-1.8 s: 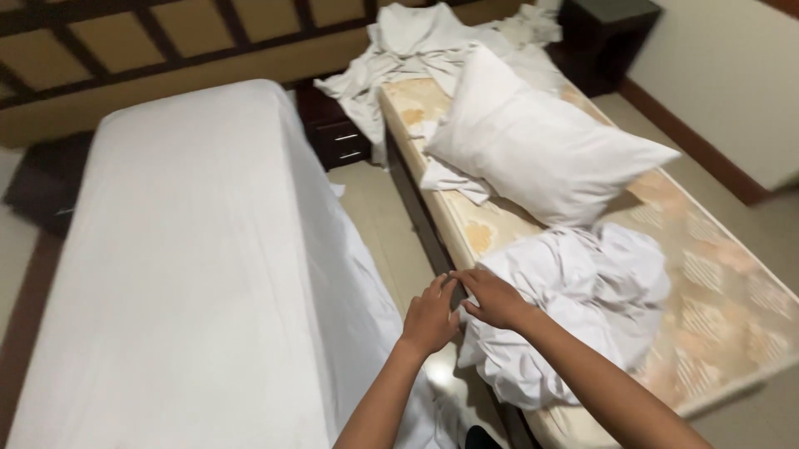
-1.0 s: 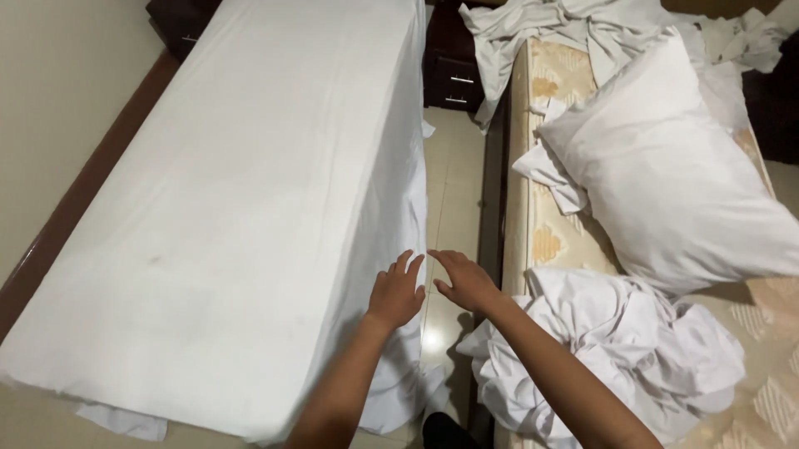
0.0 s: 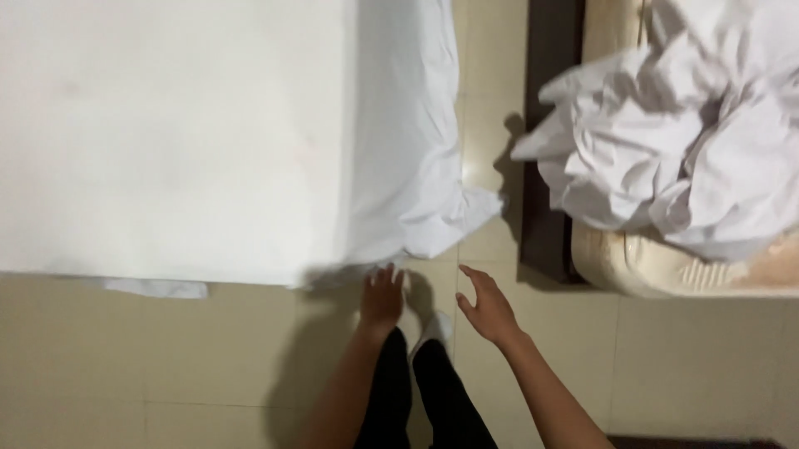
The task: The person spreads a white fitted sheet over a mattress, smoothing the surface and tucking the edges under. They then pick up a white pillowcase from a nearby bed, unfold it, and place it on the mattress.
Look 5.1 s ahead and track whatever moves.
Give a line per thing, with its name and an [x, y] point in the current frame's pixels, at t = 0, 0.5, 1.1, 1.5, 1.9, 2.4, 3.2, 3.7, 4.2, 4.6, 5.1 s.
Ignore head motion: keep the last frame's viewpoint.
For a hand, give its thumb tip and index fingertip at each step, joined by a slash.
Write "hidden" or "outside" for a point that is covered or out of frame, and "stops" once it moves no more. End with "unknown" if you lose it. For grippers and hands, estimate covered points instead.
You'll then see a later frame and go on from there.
white fitted bed sheet: [225, 112] [225, 112] [249, 179] [250, 179] [243, 181] [245, 175] [256, 171] [247, 163] [243, 155] stops
left hand: [400, 288]/[401, 272] [373, 220]/[375, 199] [365, 269]/[370, 262] [371, 269]/[373, 262] [376, 270]/[391, 256] [364, 251]/[353, 246] [390, 285]/[402, 257] [381, 283]/[395, 259] [382, 282]/[392, 256] [382, 280]/[392, 261] [335, 259]/[331, 236]
right hand: [457, 296]/[462, 267] [458, 281]/[462, 263] [414, 231]/[409, 213] [387, 285]/[384, 280] [417, 283]/[414, 275] [410, 243]/[408, 221] [449, 291]/[454, 275] [400, 264]/[399, 250] [407, 263]/[409, 255] [414, 256]/[417, 242] [347, 267]/[347, 240]

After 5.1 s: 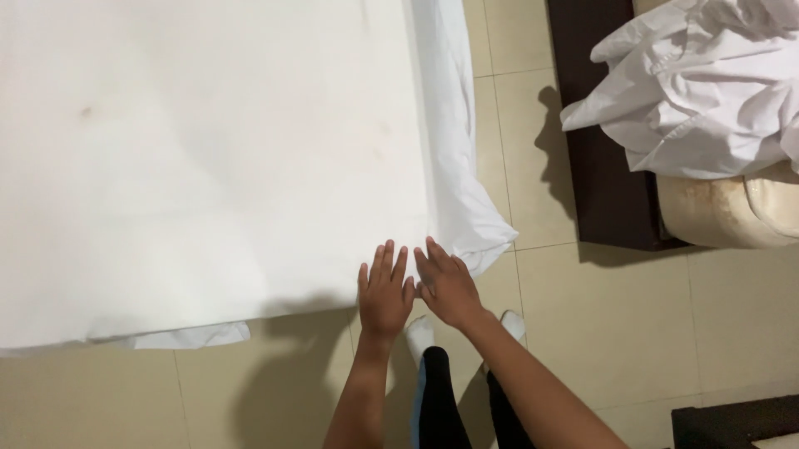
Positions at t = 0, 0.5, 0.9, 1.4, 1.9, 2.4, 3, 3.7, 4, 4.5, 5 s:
crumpled white linen (pillowcase): [699, 90] [699, 90] [699, 90] [699, 90] [699, 90] [699, 90] [699, 90] outside outside outside outside
left hand: [407, 275]/[402, 246] [414, 264]/[419, 213] [580, 255]/[660, 176] outside outside outside outside outside outside outside outside
right hand: [420, 283]/[417, 251] [423, 267]/[416, 223] [589, 268]/[633, 192] outside outside outside outside outside outside outside outside

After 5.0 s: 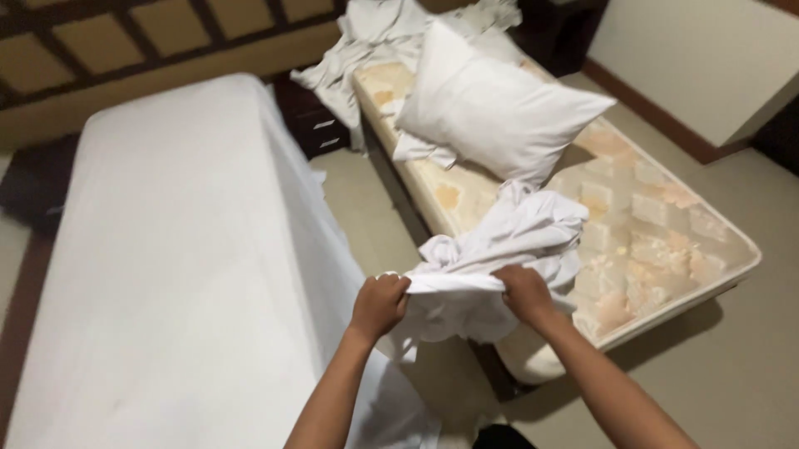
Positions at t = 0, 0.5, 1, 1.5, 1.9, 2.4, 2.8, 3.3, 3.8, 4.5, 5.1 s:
crumpled white linen (pillowcase): [493, 262] [482, 345] outside outside outside outside outside outside outside outside outside
left hand: [406, 293]/[404, 290] [365, 413]/[366, 406] outside outside outside outside outside outside outside outside outside
right hand: [507, 292]/[491, 279] [473, 379]/[455, 369] outside outside outside outside outside outside outside outside outside

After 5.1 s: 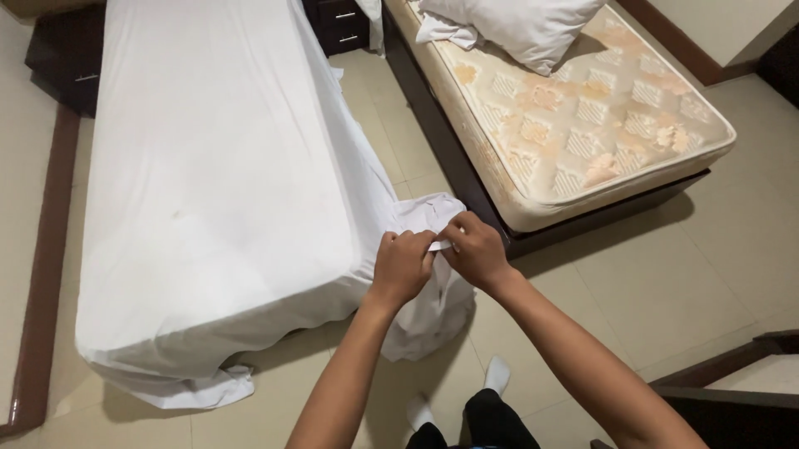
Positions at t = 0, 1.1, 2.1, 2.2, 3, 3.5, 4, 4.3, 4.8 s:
crumpled white linen (pillowcase): [427, 293] [419, 292] [433, 309] [433, 309] [436, 299] [447, 285] [479, 291] [501, 301] [515, 316]
left hand: [431, 252]/[434, 243] [411, 234]/[411, 225] [430, 260]/[431, 263] [435, 252]/[435, 251] [435, 251]/[441, 248] [448, 245]/[455, 237] [488, 249]/[495, 241] [496, 262]/[501, 251] [498, 272]/[503, 262]
right hand: [443, 242]/[442, 241] [416, 255]/[423, 246] [444, 267]/[444, 253] [451, 261]/[450, 245] [458, 252]/[455, 245] [477, 263]/[472, 247] [511, 265]/[504, 251] [531, 267]/[521, 254] [567, 277]/[559, 265]

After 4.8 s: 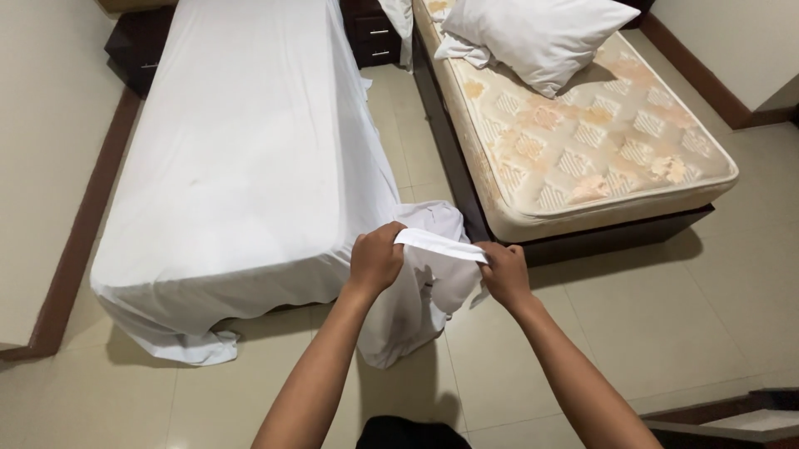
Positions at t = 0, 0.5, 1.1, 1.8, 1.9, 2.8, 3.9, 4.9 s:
left hand: [399, 240]/[406, 232] [446, 279]/[448, 258] [420, 259]/[424, 237] [444, 247]/[446, 234] [462, 259]/[458, 232] [450, 243]/[459, 237] [447, 209]/[448, 204] [451, 268]/[456, 241]
right hand: [479, 261]/[473, 250] [455, 272]/[447, 261] [483, 252]/[475, 246] [478, 241]/[471, 229] [470, 247]/[465, 237] [463, 256]/[467, 252] [445, 241]/[453, 229] [455, 262]/[454, 247]

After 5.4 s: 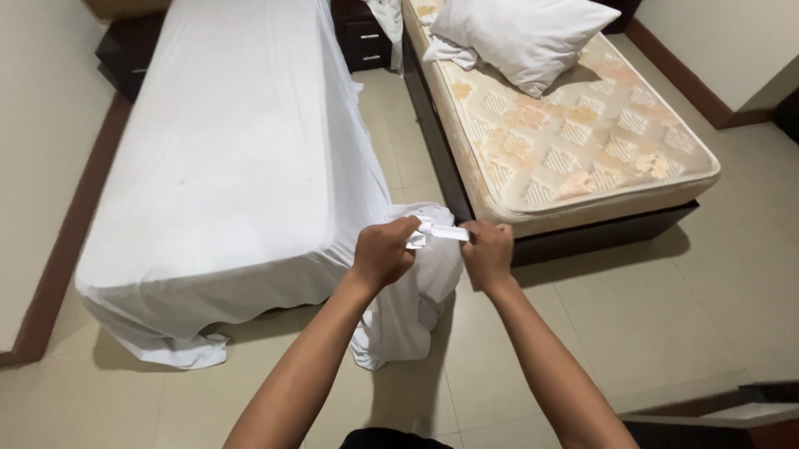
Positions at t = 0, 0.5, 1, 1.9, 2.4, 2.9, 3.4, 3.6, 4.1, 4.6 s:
crumpled white linen (pillowcase): [412, 287] [406, 287] [405, 283] [401, 286] [405, 291] [406, 272] [410, 279] [410, 272] [415, 284] [408, 267]
left hand: [402, 239]/[416, 229] [411, 216]/[410, 209] [392, 258]/[398, 254] [418, 251]/[416, 219] [407, 236]/[416, 226] [384, 205]/[382, 203] [415, 225]/[415, 215] [397, 185]/[388, 183] [408, 233]/[421, 212] [351, 178]/[351, 166]
right hand: [462, 232]/[460, 231] [444, 242]/[441, 233] [428, 254]/[436, 246] [439, 237]/[439, 235] [432, 237]/[440, 232] [472, 209]/[478, 201] [425, 241]/[447, 209] [457, 233]/[463, 208] [439, 232]/[442, 219] [488, 229]/[484, 232]

